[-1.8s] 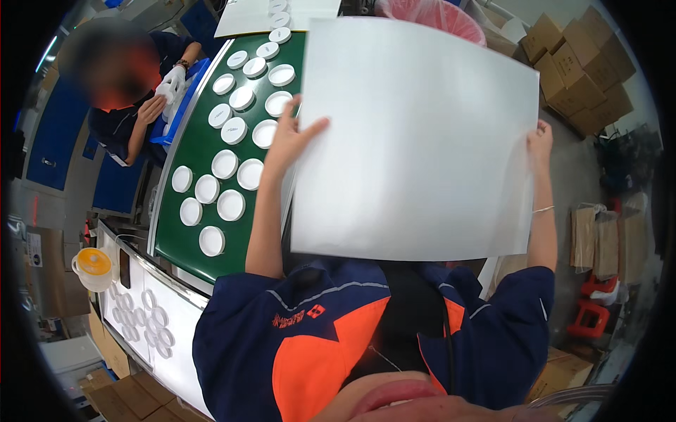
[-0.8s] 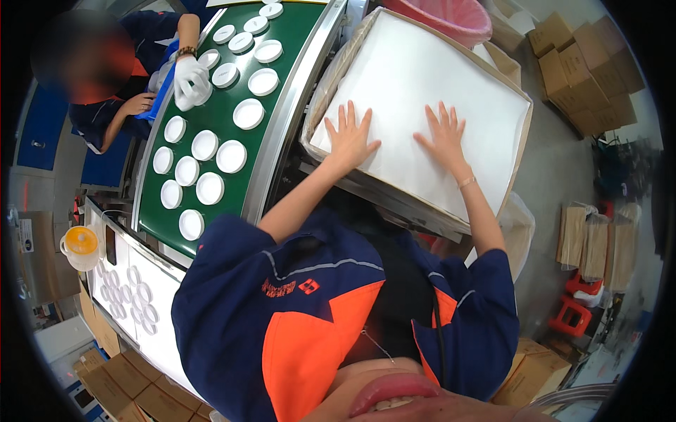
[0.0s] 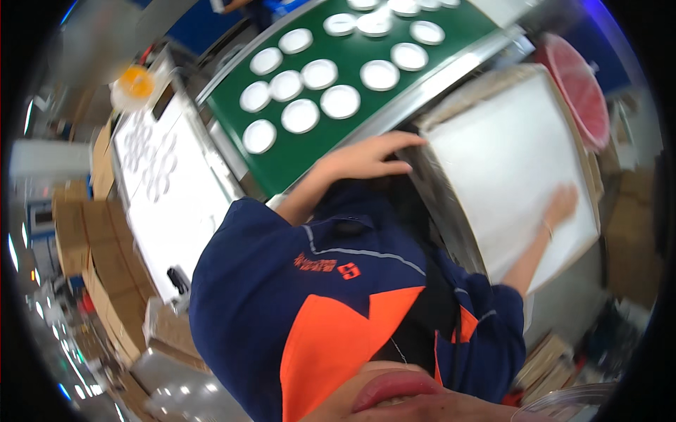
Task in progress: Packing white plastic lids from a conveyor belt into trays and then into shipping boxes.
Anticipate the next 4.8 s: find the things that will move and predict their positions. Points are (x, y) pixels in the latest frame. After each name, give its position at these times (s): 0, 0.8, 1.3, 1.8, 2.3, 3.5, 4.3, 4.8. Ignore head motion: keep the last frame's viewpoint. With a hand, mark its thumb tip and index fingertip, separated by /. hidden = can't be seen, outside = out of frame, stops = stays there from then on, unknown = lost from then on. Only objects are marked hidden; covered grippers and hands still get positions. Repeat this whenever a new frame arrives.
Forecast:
bunch of four white lids: (277, 109) (276, 110) (274, 120) (395, 101) (471, 121) (481, 159) (469, 183) (474, 183)
bunch of three white lids: hidden hidden hidden hidden hidden (308, 97) (320, 95) (325, 98)
left hand: (408, 169)/(423, 142) (273, 116)/(295, 94) (265, 126)/(281, 128) (358, 101)/(384, 91) (429, 103)/(462, 111) (312, 118)/(314, 93) (300, 105)/(321, 90) (328, 111)/(328, 103)
right hand: (563, 184)/(572, 181) (550, 233)/(562, 232) (551, 231)/(563, 230) (551, 232)/(561, 231) (549, 231)/(560, 231) (506, 176)/(508, 175) (477, 203)/(474, 206) (485, 206)/(484, 211)

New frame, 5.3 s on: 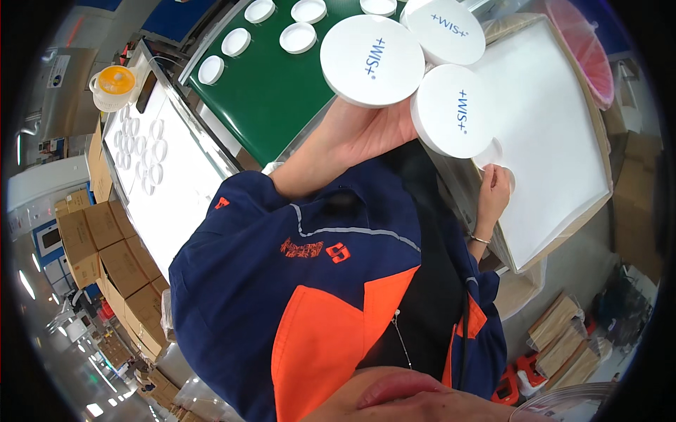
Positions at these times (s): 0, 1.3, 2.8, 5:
bunch of three white lids: (420, 65) (500, 103) stops
bunch of four white lids: hidden (224, 66) (273, 47) (521, 219)
left hand: (376, 50)/(431, 55) (222, 57)/(203, 60) (275, 54)/(266, 24) (460, 142)/(477, 118)
right hand: (491, 166)/(489, 169) (494, 164)/(494, 169) (496, 168)/(494, 173) (518, 213)/(529, 207)

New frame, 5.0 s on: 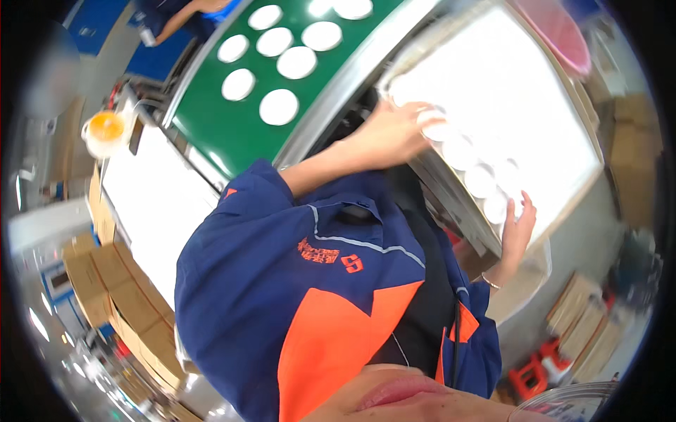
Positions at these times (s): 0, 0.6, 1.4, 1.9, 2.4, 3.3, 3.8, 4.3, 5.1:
bunch of four white lids: (507, 206) (501, 183) (503, 184) (503, 184) (506, 186) (499, 198) (502, 189) stops
bunch of four white lids: hidden (265, 83) (262, 81) (263, 88) (280, 84) (570, 150) (530, 142) (523, 183) hidden
left hand: (423, 144)/(436, 117) (256, 101)/(263, 82) (253, 89)/(272, 53) (263, 95)/(277, 85) (260, 87)/(265, 61) (557, 155)/(573, 150) (498, 120)/(522, 118) (441, 81)/(447, 60) (221, 74)/(207, 69)
right hand: (503, 201)/(514, 191) (490, 167)/(506, 159) (491, 166)/(507, 158) (491, 167)/(506, 158) (490, 170)/(505, 161) (520, 210)/(532, 210) (528, 171)/(544, 163) (525, 197)/(529, 196) (518, 208)/(527, 205)

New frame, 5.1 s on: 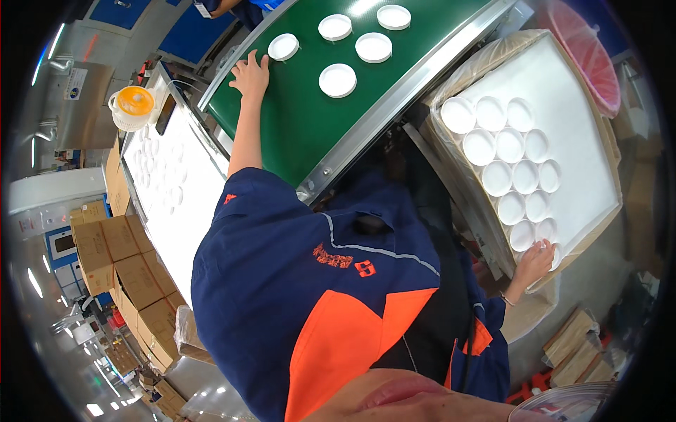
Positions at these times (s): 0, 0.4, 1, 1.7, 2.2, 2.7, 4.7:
bunch of four white lids: (290, 63) (300, 71) (310, 95) (306, 53) (293, 53) hidden (519, 77)
left hand: (268, 59)/(254, 51) (292, 69)/(282, 45) (306, 101)/(315, 94) (309, 52)/(319, 42) (297, 53)/(303, 43) unknown

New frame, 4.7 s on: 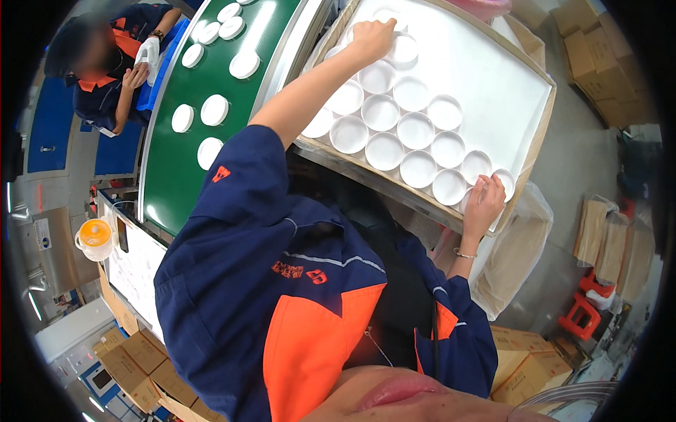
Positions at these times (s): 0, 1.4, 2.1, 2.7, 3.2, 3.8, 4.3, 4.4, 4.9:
bunch of four white lids: hidden (207, 132) (195, 108) (233, 105) (323, 84) (444, 105) (486, 97) (528, 107) (496, 134)
left hand: (386, 36)/(388, 25) (210, 138)/(208, 122) (196, 102)/(196, 90) (207, 118)/(223, 102) (284, 84)/(318, 74) (410, 70)/(436, 67) (494, 88)/(498, 76) (515, 107)/(524, 96) (501, 134)/(510, 127)
right hand: (481, 181)/(483, 178) (488, 177)/(491, 173) (487, 178)/(490, 174) (487, 178)/(490, 175) (485, 180)/(487, 176) (482, 190)/(499, 153) (472, 210)/(455, 196) (475, 194)/(461, 186) (508, 143)/(513, 133)

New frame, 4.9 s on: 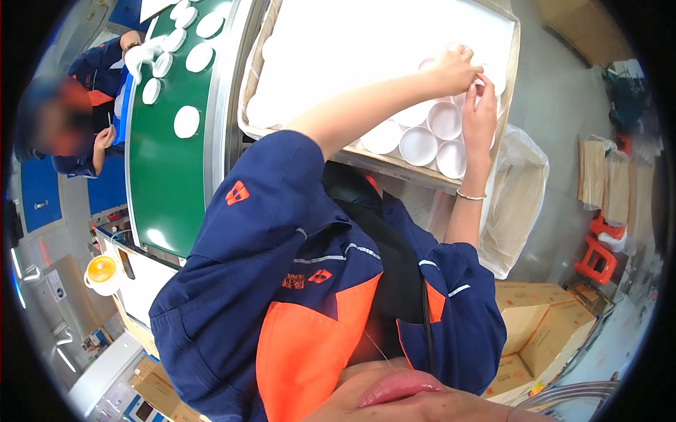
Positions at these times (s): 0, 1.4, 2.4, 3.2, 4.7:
bunch of four white lids: (459, 79) (377, 35) (427, 41) (418, 50) (423, 52)
bunch of white lids: hidden (188, 121) (184, 105) (178, 105) outside
left hand: (468, 79)/(476, 69) (180, 120)/(175, 109) (187, 106)/(187, 97) (166, 119)/(174, 97) (314, 6)/outside
right hand: (471, 85)/(475, 73) (317, 42)/(322, 24) (454, 27)/(465, 24) (436, 62)/(447, 51) (420, 129)/(429, 116)

